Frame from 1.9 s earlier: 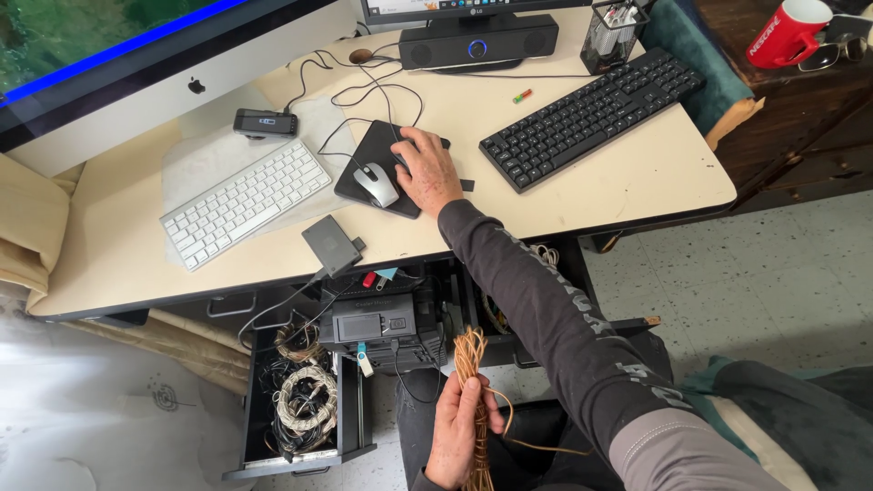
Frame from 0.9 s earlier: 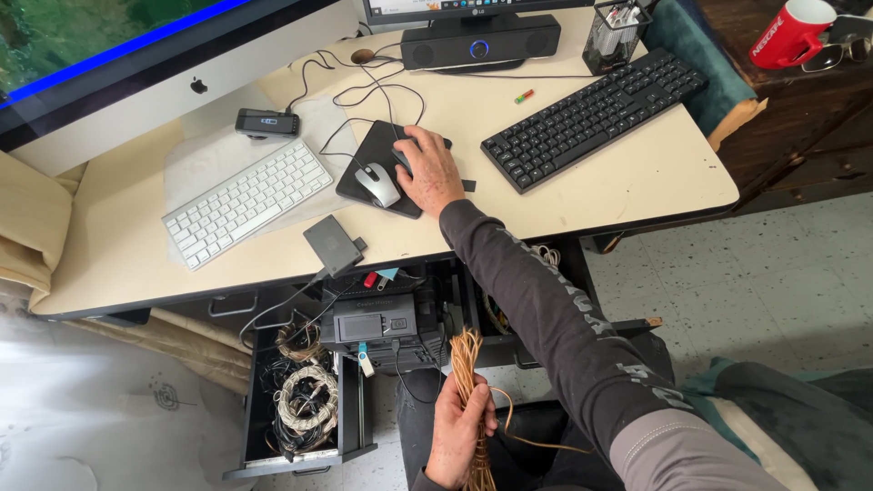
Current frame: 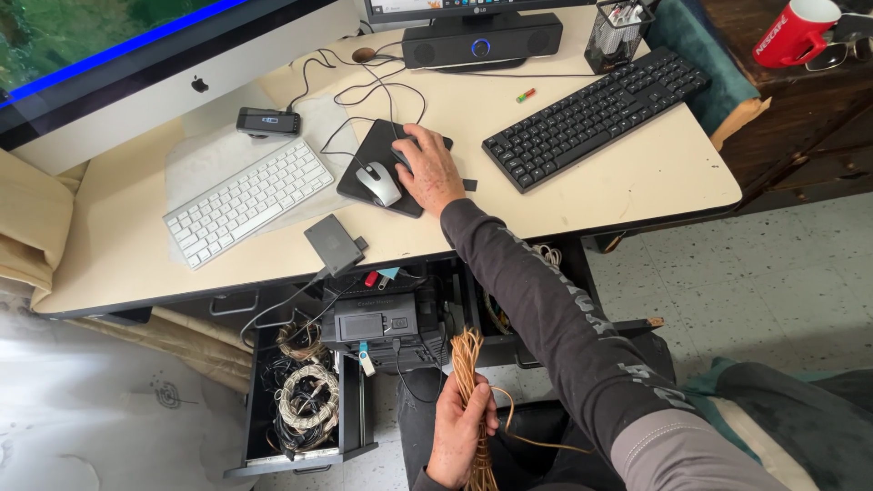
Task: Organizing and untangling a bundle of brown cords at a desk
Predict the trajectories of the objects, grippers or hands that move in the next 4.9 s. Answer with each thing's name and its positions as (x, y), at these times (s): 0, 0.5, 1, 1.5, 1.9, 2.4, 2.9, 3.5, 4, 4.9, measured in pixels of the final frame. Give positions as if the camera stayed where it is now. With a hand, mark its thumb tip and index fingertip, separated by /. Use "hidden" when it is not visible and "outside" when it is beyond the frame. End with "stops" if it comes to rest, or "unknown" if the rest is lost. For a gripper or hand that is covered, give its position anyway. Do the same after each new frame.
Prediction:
left hand: (485, 384)/(486, 387) (485, 384)/(487, 387) (485, 383)/(487, 386) (485, 383)/(487, 386) (486, 385)/(487, 388) (485, 384)/(487, 386) (491, 387)/(497, 378) (506, 394)/(500, 401) stops

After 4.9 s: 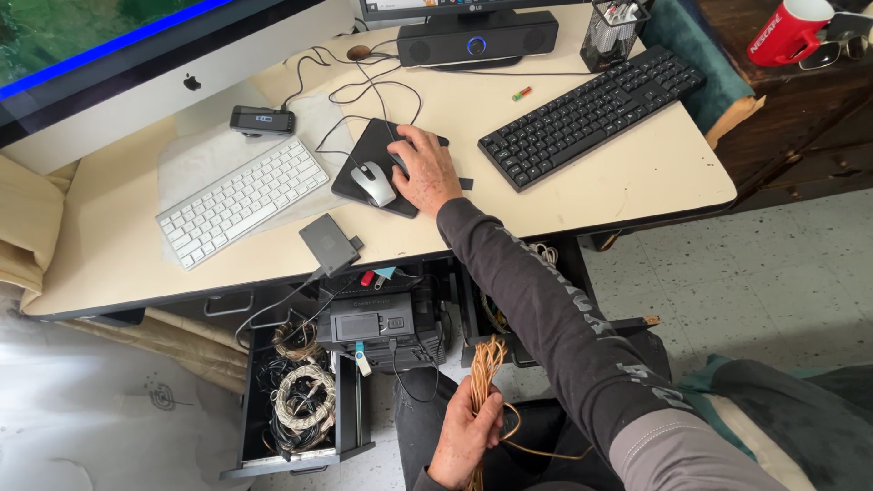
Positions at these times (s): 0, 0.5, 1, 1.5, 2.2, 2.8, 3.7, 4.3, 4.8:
bundle of brown cord: (482, 405) (482, 405) (483, 405) (492, 408) (495, 408) stops
left hand: (500, 392)/(496, 398) (500, 393)/(497, 399) (504, 401)/(496, 395) (508, 404)/(505, 372) (515, 407)/(511, 397) (521, 414)/(513, 410) stops

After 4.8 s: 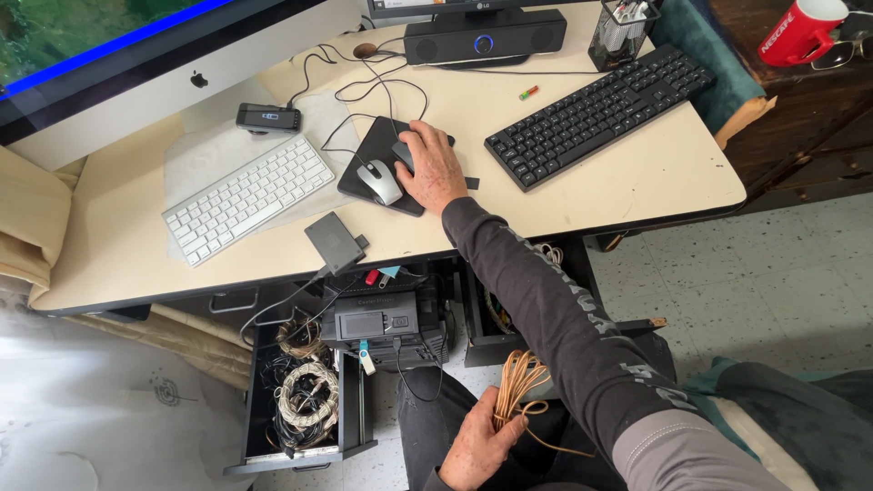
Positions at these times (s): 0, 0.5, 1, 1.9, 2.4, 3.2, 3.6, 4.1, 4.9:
bundle of brown cord: (503, 412) (506, 405) (502, 398) (559, 413) (499, 369) (589, 434) (588, 454) (567, 448) (553, 416)
left hand: (525, 415)/(516, 412) (526, 410)/(516, 400) (524, 395)/(523, 395) (592, 443)/(573, 412) (542, 400)/(526, 396) (605, 447)/(589, 421) (614, 470)/(588, 454) (610, 458)/(584, 454) (567, 420)/(570, 419)
right hand: (398, 164)/(402, 139) (425, 174)/(431, 141) (540, 410)/(515, 388) (682, 384)/(673, 380) (807, 345)/(812, 354) (650, 417)/(638, 416) (744, 435)/(725, 417) (789, 423)/(773, 407) (838, 398)/(846, 394)

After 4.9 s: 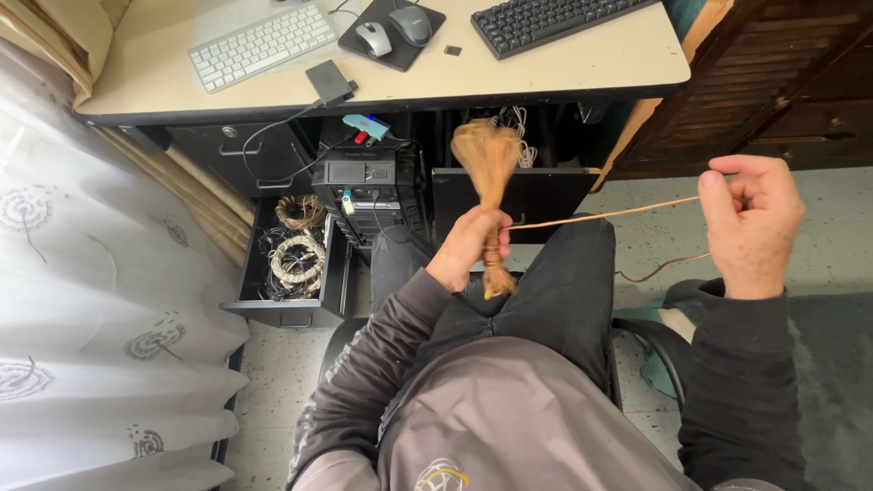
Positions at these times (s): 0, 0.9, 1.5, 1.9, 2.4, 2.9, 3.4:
left hand: (504, 219)/(508, 223) (496, 216)/(487, 221) (516, 229)/(512, 229) (527, 242)/(529, 230) (524, 224)/(514, 221) (519, 222)/(494, 230) (492, 228)/(476, 232)
right hand: (710, 173)/(716, 169) (704, 196)/(710, 193) (532, 238)/(523, 239) (576, 213)/(574, 217) (610, 195)/(612, 199) (650, 185)/(649, 194) (610, 233)/(605, 243)

